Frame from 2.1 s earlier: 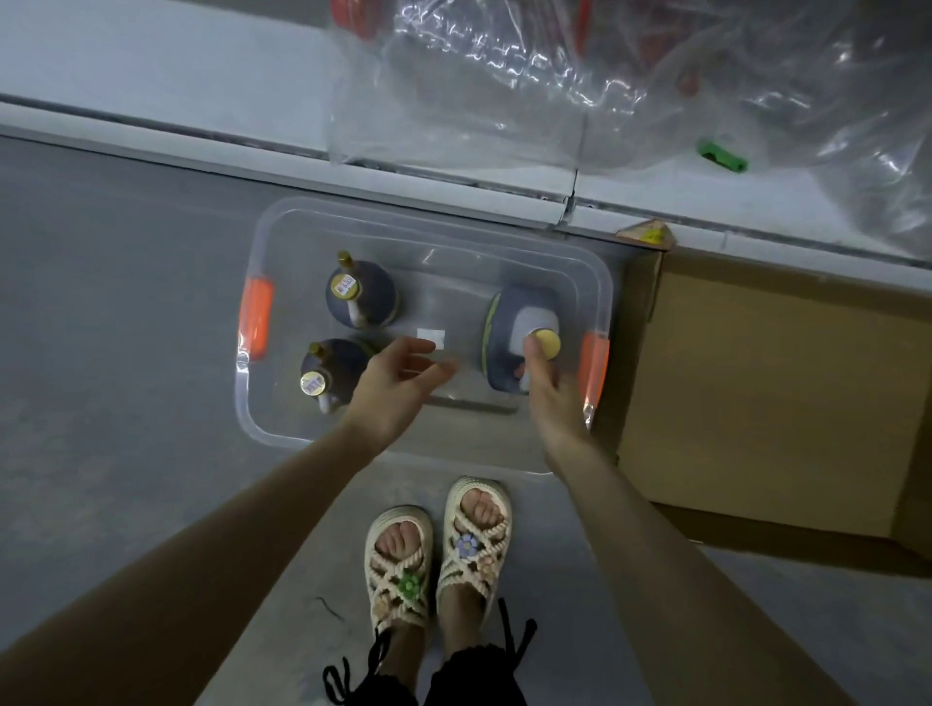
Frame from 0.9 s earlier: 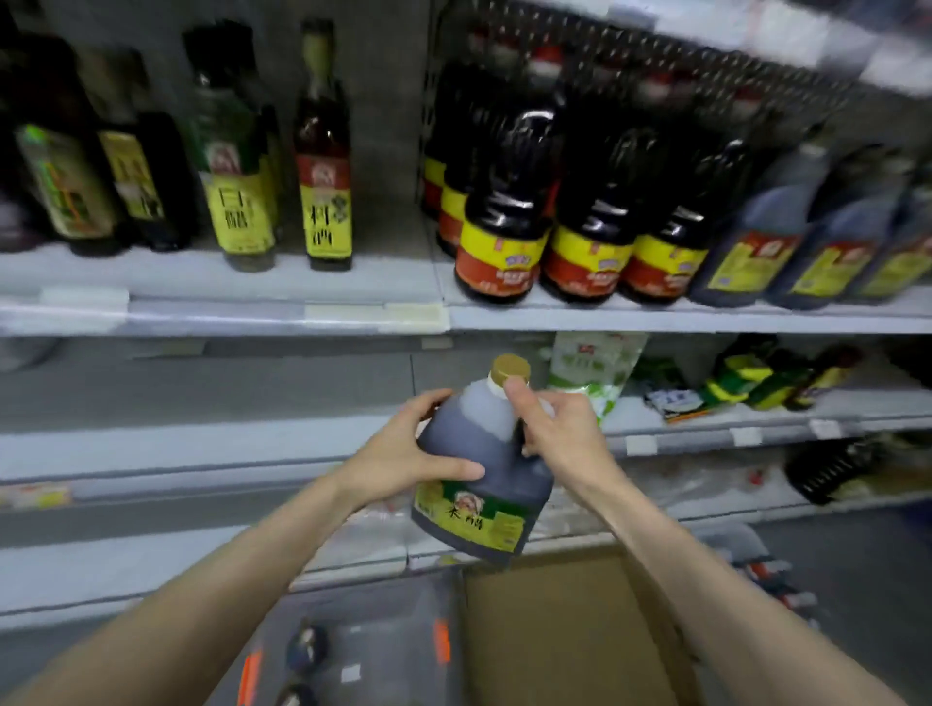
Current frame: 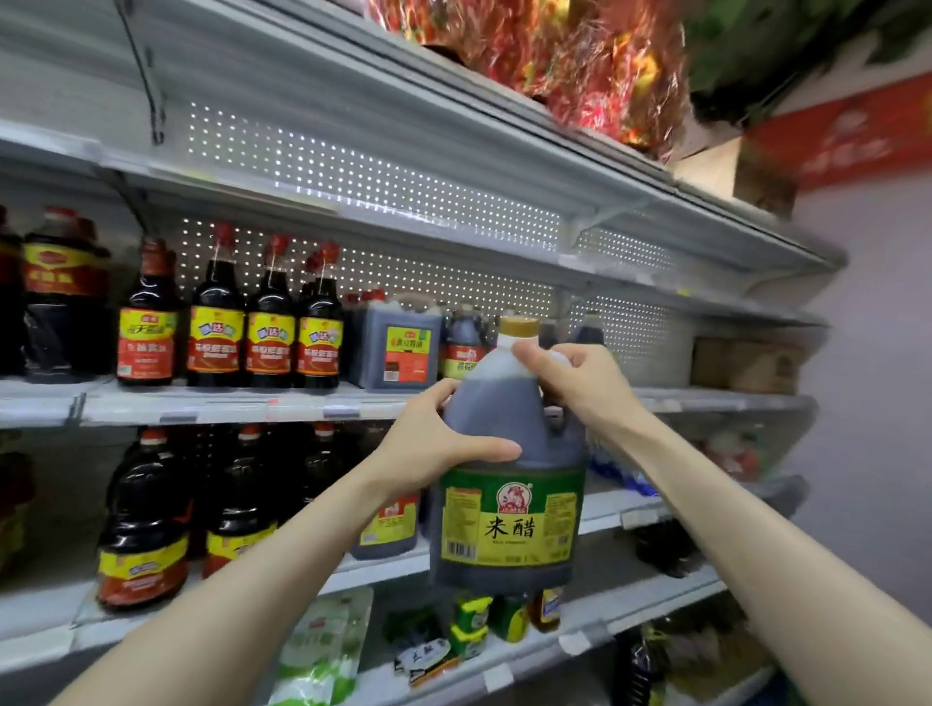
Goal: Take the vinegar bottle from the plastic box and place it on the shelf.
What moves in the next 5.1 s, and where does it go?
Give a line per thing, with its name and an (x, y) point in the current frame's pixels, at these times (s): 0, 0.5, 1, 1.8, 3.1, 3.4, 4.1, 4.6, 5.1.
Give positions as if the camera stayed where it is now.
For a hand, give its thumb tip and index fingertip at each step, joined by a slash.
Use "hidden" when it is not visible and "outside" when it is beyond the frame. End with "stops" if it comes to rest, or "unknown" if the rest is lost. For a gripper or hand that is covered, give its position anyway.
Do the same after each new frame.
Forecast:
large rice vinegar jug with green and yellow label: (508, 466) (685, 417) (716, 384) (716, 348) (664, 351) stops
left hand: (518, 455)/(489, 397) (671, 412)/(644, 369) (711, 380)/(687, 355) (686, 344)/(668, 320) (636, 340)/(627, 337) (632, 354)/(622, 344) (627, 365)/(618, 360) (637, 366)/(619, 357) (636, 365)/(620, 358)
right hand: (507, 340)/(557, 373) (678, 329)/(706, 362) (708, 325)/(727, 347) (679, 307)/(690, 317) (636, 316)/(623, 324) (641, 340)/(632, 338) (645, 355)/(627, 355) stops

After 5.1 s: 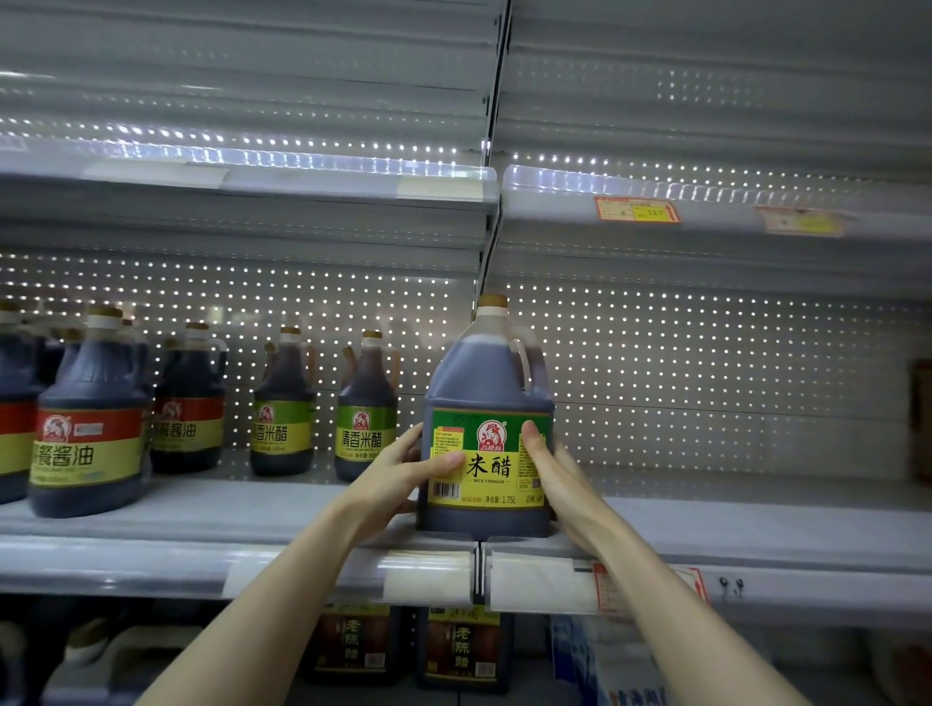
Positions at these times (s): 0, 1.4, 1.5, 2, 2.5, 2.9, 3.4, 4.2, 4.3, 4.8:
large rice vinegar jug with green and yellow label: (486, 426) (487, 426) (487, 426) (488, 427) (488, 423) (477, 453) (477, 453) hidden hidden hidden
left hand: (463, 457)/(459, 431) (459, 461)/(449, 421) (459, 459)/(453, 422) (458, 460)/(452, 421) (457, 456)/(435, 416) (414, 428)/(391, 377) outside/(26, 437) unknown
right hand: (520, 422)/(508, 422) (523, 422)/(508, 422) (522, 422)/(509, 419) (521, 422)/(508, 425) (528, 408)/(530, 398) (523, 387)/(544, 363) (276, 442)/(325, 395) unknown

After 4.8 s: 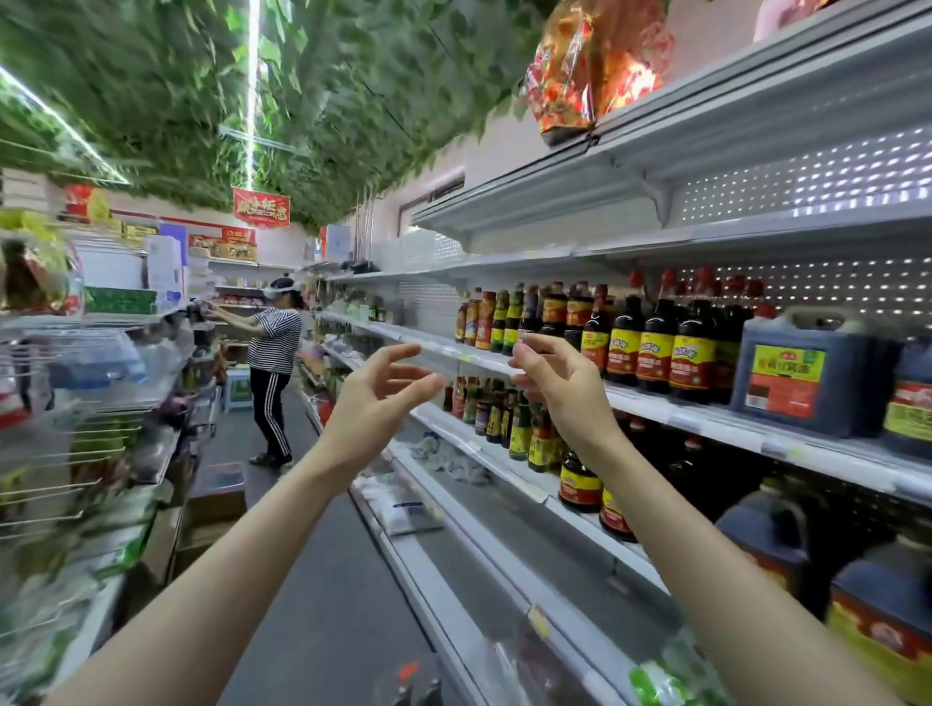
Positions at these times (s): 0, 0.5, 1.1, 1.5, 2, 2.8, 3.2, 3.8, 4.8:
small vinegar bottle with spout and green label: hidden hidden hidden hidden (431, 638) (431, 638) (431, 642) (447, 549) (474, 373)
left hand: (444, 377)/(429, 341) (428, 371)/(421, 354) (468, 373)/(470, 364) (465, 422)/(471, 417) (447, 530)/(453, 529) (422, 650)/(423, 652) (421, 652)/(423, 655) (449, 577)/(460, 577) (472, 381)/(498, 363)
right hand: (516, 343)/(516, 334) (454, 346)/(461, 340) (488, 363)/(491, 361) (482, 418)/(487, 418) (461, 536)/(463, 544) (433, 667)/(426, 678) (436, 668)/(427, 683) (465, 565)/(460, 590) (488, 341)/(495, 347)

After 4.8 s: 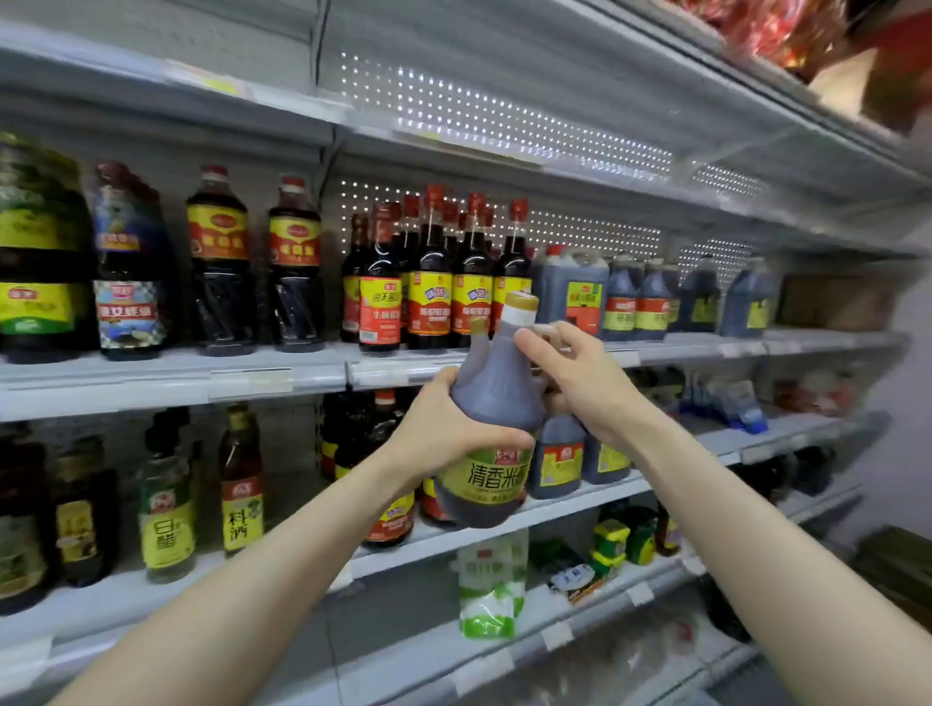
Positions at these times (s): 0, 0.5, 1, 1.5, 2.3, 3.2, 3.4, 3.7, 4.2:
small vinegar bottle with spout and green label: (492, 422) (886, 392) (863, 358) (795, 310) (781, 292) (753, 300) stops
left hand: (527, 439)/(489, 376) (928, 413)/(844, 356) (890, 377)/(838, 336) (814, 321)/(771, 294) (779, 302)/(756, 279) (761, 300)/(718, 291) (740, 304)/(715, 295) (740, 306)/(712, 301) (732, 312)/(716, 304)
right hand: (517, 333)/(515, 343) (913, 299)/(900, 298) (880, 301)/(873, 300) (806, 270)/(799, 271) (778, 264)/(772, 265) (743, 270)/(733, 268) (740, 277)/(723, 276) (740, 292)/(725, 289) (737, 301)/(721, 300)

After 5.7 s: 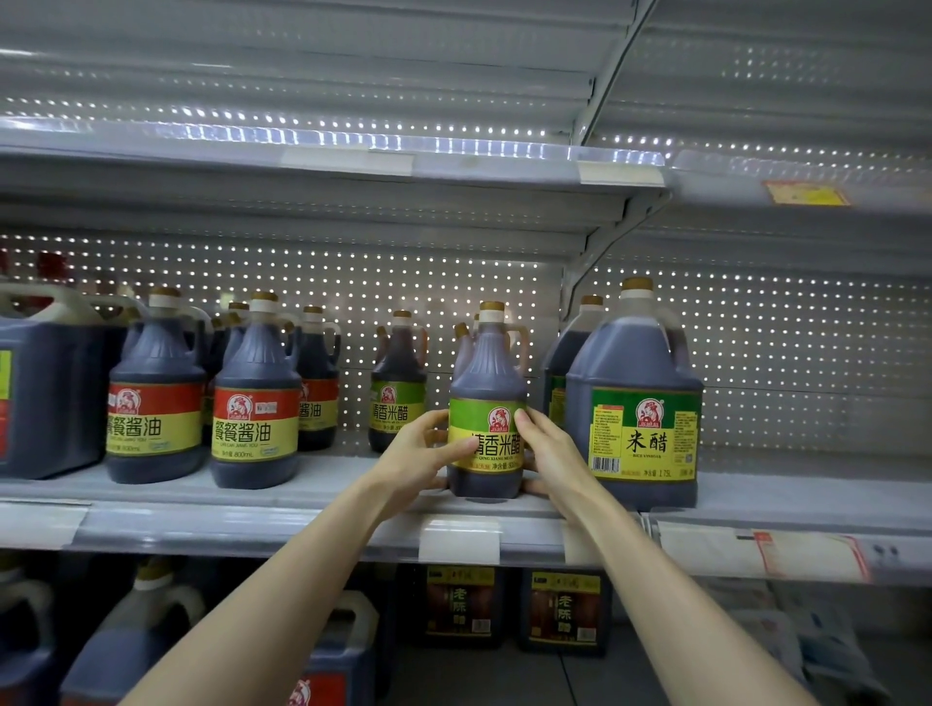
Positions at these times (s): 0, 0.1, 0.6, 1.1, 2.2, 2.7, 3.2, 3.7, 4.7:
small vinegar bottle with spout and green label: (486, 408) (486, 408) (486, 407) (487, 407) (509, 403) stops
left hand: (477, 439)/(467, 413) (476, 439)/(467, 414) (475, 439)/(465, 416) (476, 441)/(466, 416) outside unknown
right hand: (514, 411)/(503, 404) (515, 409)/(505, 404) (514, 408)/(503, 403) (513, 410)/(505, 400) outside unknown

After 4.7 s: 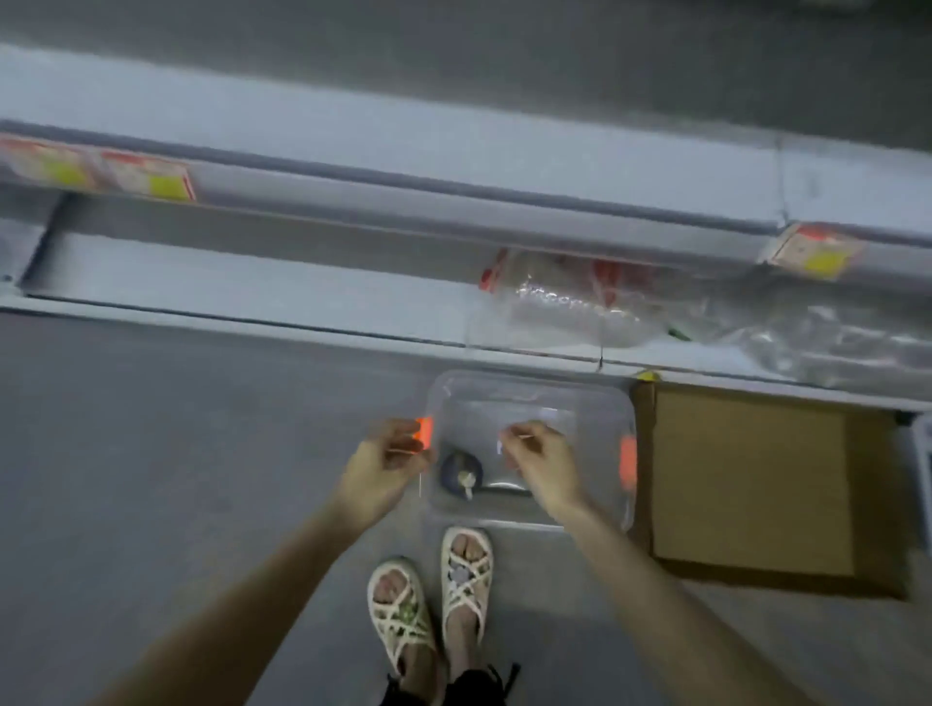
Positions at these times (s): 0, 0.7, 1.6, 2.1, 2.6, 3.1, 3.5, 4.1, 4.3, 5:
small vinegar bottle with spout and green label: (460, 473) (458, 475) (575, 426) hidden hidden hidden hidden hidden hidden hidden
left hand: (427, 457)/(424, 436) (437, 484)/(433, 474) (569, 461)/(523, 391) unknown
right hand: (499, 435)/(501, 440) (460, 477)/(462, 500) (588, 381)/(612, 434) unknown

